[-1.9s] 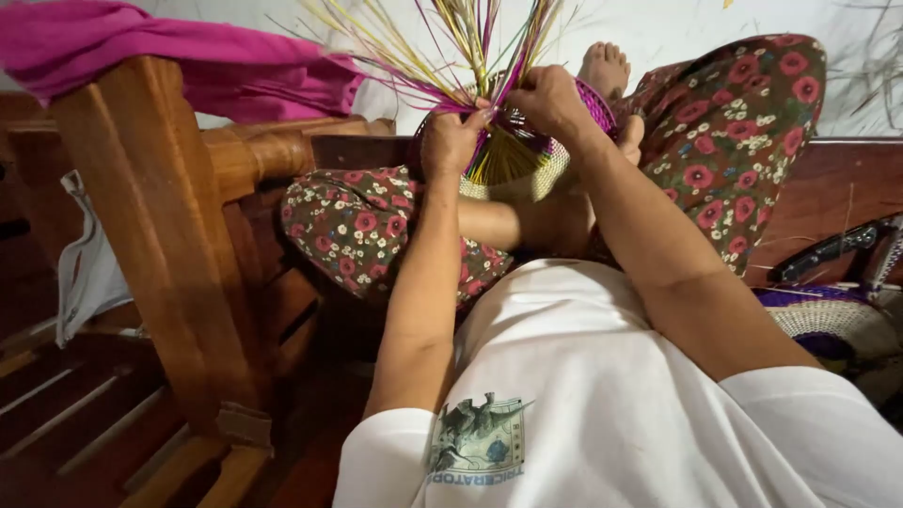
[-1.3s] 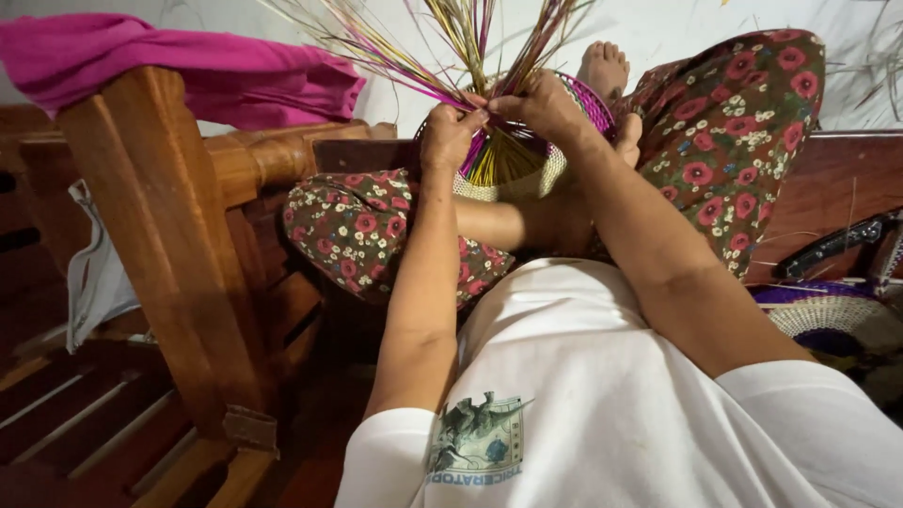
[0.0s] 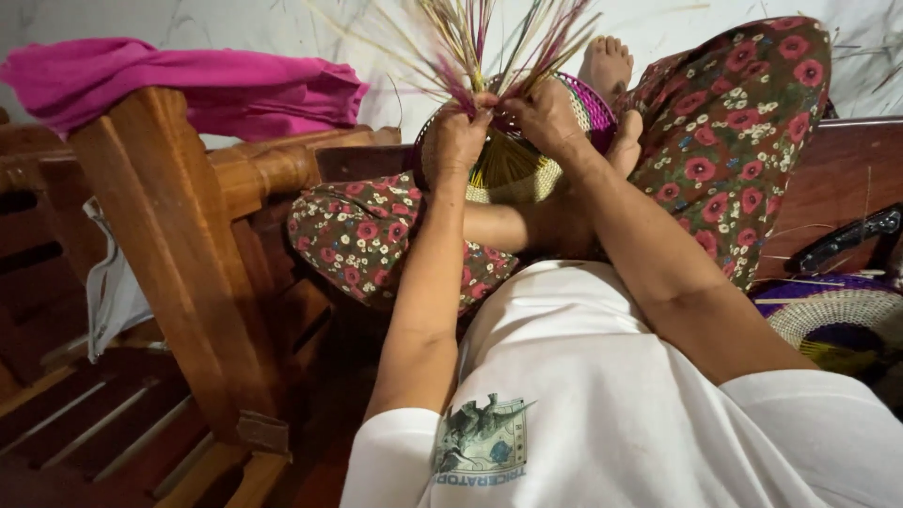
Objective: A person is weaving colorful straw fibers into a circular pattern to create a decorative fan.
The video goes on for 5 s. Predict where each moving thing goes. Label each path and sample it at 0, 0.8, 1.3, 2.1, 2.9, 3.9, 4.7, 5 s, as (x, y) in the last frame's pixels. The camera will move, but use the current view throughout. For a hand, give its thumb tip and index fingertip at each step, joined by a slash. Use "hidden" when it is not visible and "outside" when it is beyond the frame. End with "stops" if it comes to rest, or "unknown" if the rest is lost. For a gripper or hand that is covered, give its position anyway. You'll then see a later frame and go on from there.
left hand: (488, 109)/(497, 102) (497, 105)/(483, 109) (465, 134)/(468, 139) (485, 97)/(482, 127) (475, 92)/(472, 122) (473, 86)/(467, 117) (467, 97)/(448, 77) (480, 120)/(462, 110)
right hand: (504, 101)/(506, 115) (529, 103)/(511, 104) (471, 106)/(469, 111) (490, 114)/(498, 117) (485, 102)/(492, 116) (484, 105)/(484, 111) (490, 111)/(495, 122) (483, 119)/(481, 123)

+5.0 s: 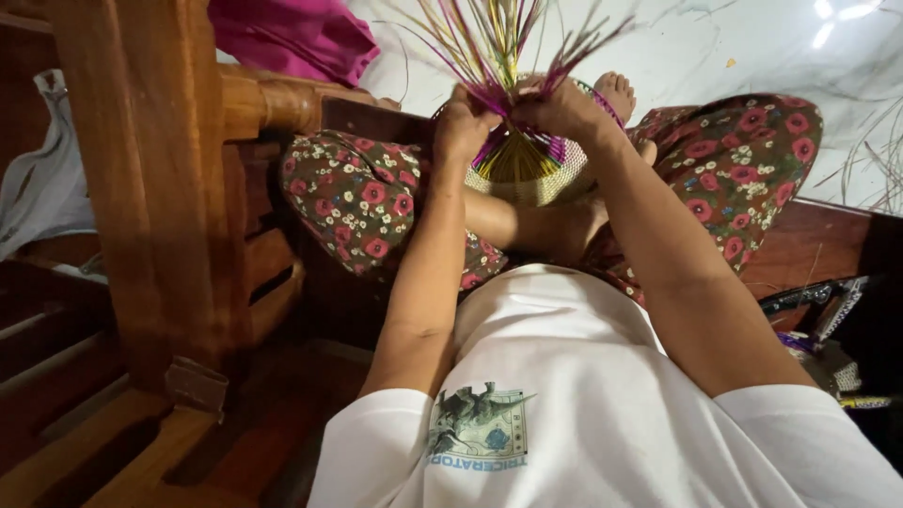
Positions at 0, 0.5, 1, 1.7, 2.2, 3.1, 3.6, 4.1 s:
left hand: (501, 114)/(485, 99) (491, 116)/(478, 119) (498, 112)/(496, 114) (507, 89)/(508, 106) (472, 45)/(475, 60) (494, 83)/(497, 88) (511, 114)/(504, 119) (470, 72)/(476, 67)

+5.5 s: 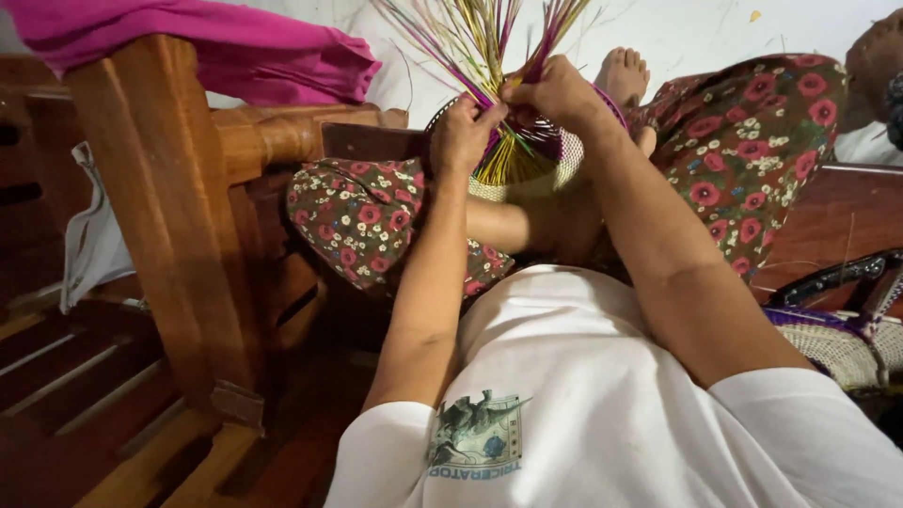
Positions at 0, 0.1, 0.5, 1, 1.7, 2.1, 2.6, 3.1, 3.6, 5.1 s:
left hand: (506, 105)/(478, 124) (498, 98)/(480, 122) (508, 114)/(484, 125) (489, 82)/(470, 93) (488, 106)/(486, 108) (494, 116)/(477, 101) (488, 108)/(492, 105) (414, 51)/(414, 51) (492, 112)/(493, 112) (505, 99)/(479, 126)

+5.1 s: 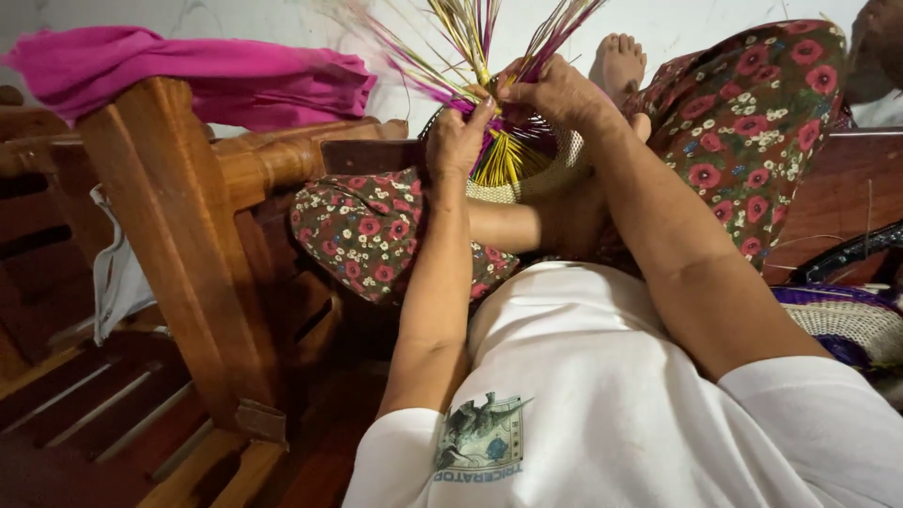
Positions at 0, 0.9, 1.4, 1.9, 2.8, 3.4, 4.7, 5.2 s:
left hand: (491, 102)/(468, 131) (484, 110)/(487, 104) (491, 106)/(495, 95) (491, 99)/(488, 104) (490, 105)/(498, 105) (505, 100)/(484, 135) (484, 88)/(468, 117) (486, 81)/(465, 114)
right hand: (500, 92)/(497, 98) (499, 95)/(504, 101) (510, 89)/(513, 106) (525, 92)/(525, 102) (519, 83)/(517, 97) (501, 66)/(488, 69) (499, 102)/(506, 110) (490, 97)/(489, 103)

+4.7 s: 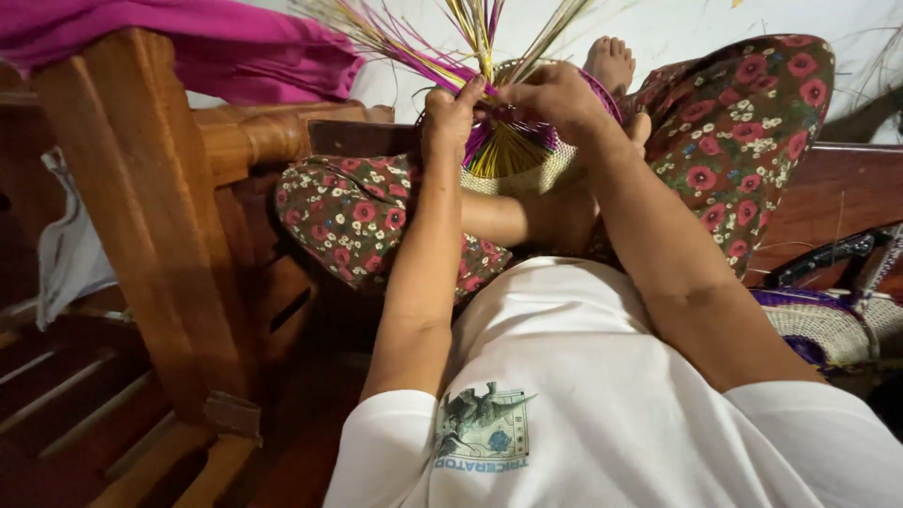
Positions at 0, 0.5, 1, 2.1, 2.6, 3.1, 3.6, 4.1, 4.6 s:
left hand: (483, 77)/(465, 106) (488, 70)/(464, 102) (481, 80)/(451, 56) (473, 102)/(470, 123) (484, 80)/(484, 95) (481, 56)/(481, 46) (490, 100)/(484, 95) (497, 66)/(455, 96) (458, 90)/(449, 73)
right hand: (501, 92)/(508, 102) (492, 87)/(490, 93) (491, 93)/(487, 102) (488, 102)/(485, 101) (482, 99)/(484, 103) (494, 77)/(507, 93) (496, 74)/(499, 87) (487, 91)/(493, 94) (496, 74)/(508, 105)

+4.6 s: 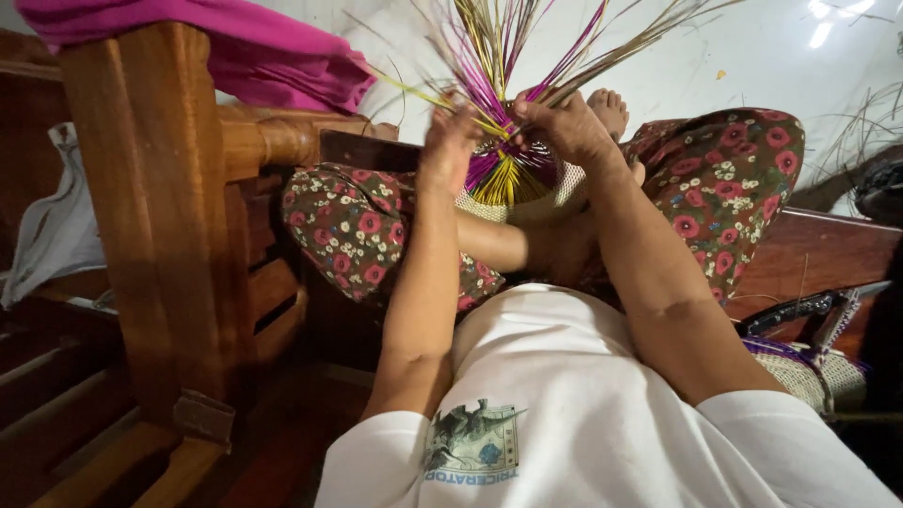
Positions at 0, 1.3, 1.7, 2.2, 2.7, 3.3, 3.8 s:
left hand: (475, 114)/(466, 98) (499, 112)/(475, 130) (498, 124)/(500, 115) (497, 123)/(500, 117) (502, 119)/(507, 108) (501, 119)/(487, 138) (506, 121)/(484, 125)
right hand: (512, 104)/(520, 133) (503, 94)/(509, 99) (508, 102)/(513, 115) (508, 102)/(510, 108) (524, 105)/(519, 115) (517, 115)/(516, 127) (516, 86)/(516, 91)

